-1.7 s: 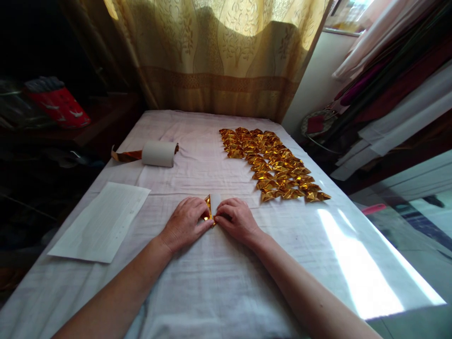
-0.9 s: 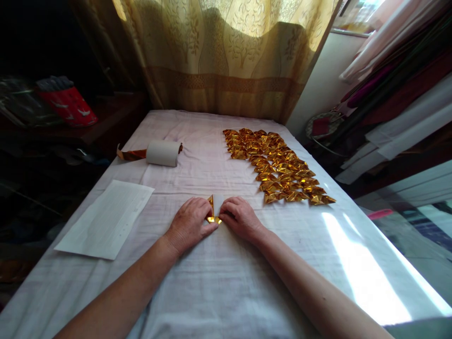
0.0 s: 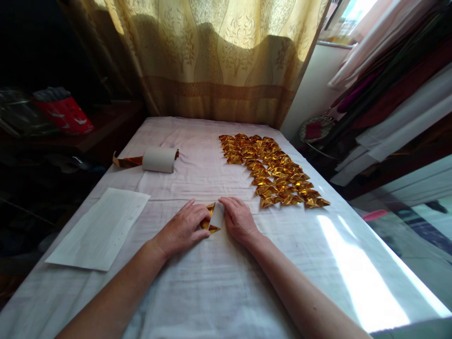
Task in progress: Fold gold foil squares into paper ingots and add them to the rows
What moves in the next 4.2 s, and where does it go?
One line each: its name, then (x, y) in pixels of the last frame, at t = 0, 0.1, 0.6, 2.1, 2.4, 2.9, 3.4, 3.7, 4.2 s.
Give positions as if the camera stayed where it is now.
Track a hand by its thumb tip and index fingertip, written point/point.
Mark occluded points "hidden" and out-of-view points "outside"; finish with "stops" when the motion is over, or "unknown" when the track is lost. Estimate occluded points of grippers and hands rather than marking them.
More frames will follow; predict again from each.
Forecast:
left hand: (207, 231)/(209, 225) (205, 231)/(209, 225) (193, 217)/(201, 208) (208, 232)/(216, 225) (207, 232)/(215, 227) (204, 233)/(209, 233) (186, 222)/(189, 219) (193, 223)/(196, 220) (193, 218)/(195, 214)
right hand: (228, 212)/(217, 201) (229, 212)/(216, 202) (225, 215)/(216, 213) (216, 220)/(214, 218) (217, 219)/(214, 217) (215, 219)/(214, 217) (217, 220)/(211, 222) (214, 227)/(210, 222) (212, 225)/(208, 223)

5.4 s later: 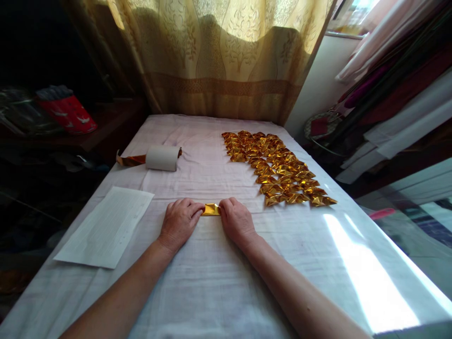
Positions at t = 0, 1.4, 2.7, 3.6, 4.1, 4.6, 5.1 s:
gold foil paper ingot: (211, 209) (208, 211) (212, 211) (212, 182) (211, 181) (209, 183) (208, 183)
left hand: (200, 210)/(204, 208) (196, 224)/(203, 210) (204, 211)/(208, 211) (202, 182)/(203, 182) (200, 182)/(200, 185) stops
right hand: (223, 207)/(220, 208) (212, 223)/(214, 205) (221, 213)/(217, 211) (221, 181)/(216, 179) (220, 180)/(217, 178) (219, 181)/(214, 182) (216, 182)/(211, 184)

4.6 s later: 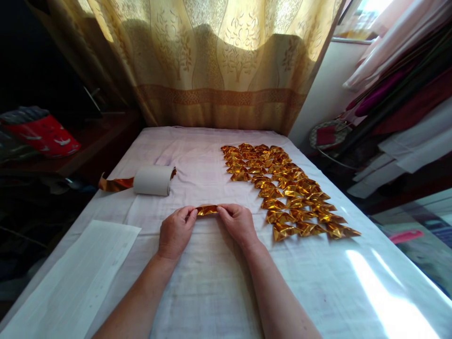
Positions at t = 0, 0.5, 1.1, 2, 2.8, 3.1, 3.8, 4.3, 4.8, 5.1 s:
gold foil paper ingot: (207, 211) (206, 211) (212, 209) (243, 184) stops
gold foil square with grey back: (153, 180) (153, 180) (153, 180) (153, 180) (152, 179) (154, 176) (205, 221) (209, 231) (211, 241) (213, 244)
left hand: (194, 210)/(195, 210) (194, 212)/(196, 211) (198, 212)/(199, 211) (195, 212)/(198, 214) (158, 186)/(143, 171) (156, 188)/(148, 175) (206, 230)/(201, 212) (205, 233)/(205, 220) (204, 242)/(204, 243) (201, 245)/(201, 235)
right hand: (219, 208)/(213, 208) (215, 210)/(210, 212) (226, 207)/(223, 208) (253, 185)/(251, 184) (229, 207)/(224, 208) (229, 207)/(224, 208) (238, 222)/(235, 208) (237, 246)/(222, 230) (225, 255)/(222, 256) (230, 246)/(227, 252)

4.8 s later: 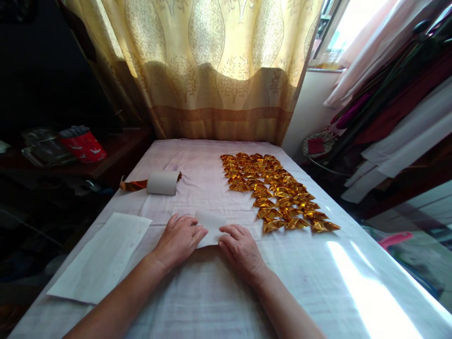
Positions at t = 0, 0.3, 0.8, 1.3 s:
left hand: (204, 230)/(204, 233) (202, 233)/(202, 226) (204, 220)/(203, 216) (202, 225)/(202, 218)
right hand: (221, 241)/(219, 242) (226, 235)/(223, 241) (227, 217)/(223, 214) (222, 223)/(221, 220)

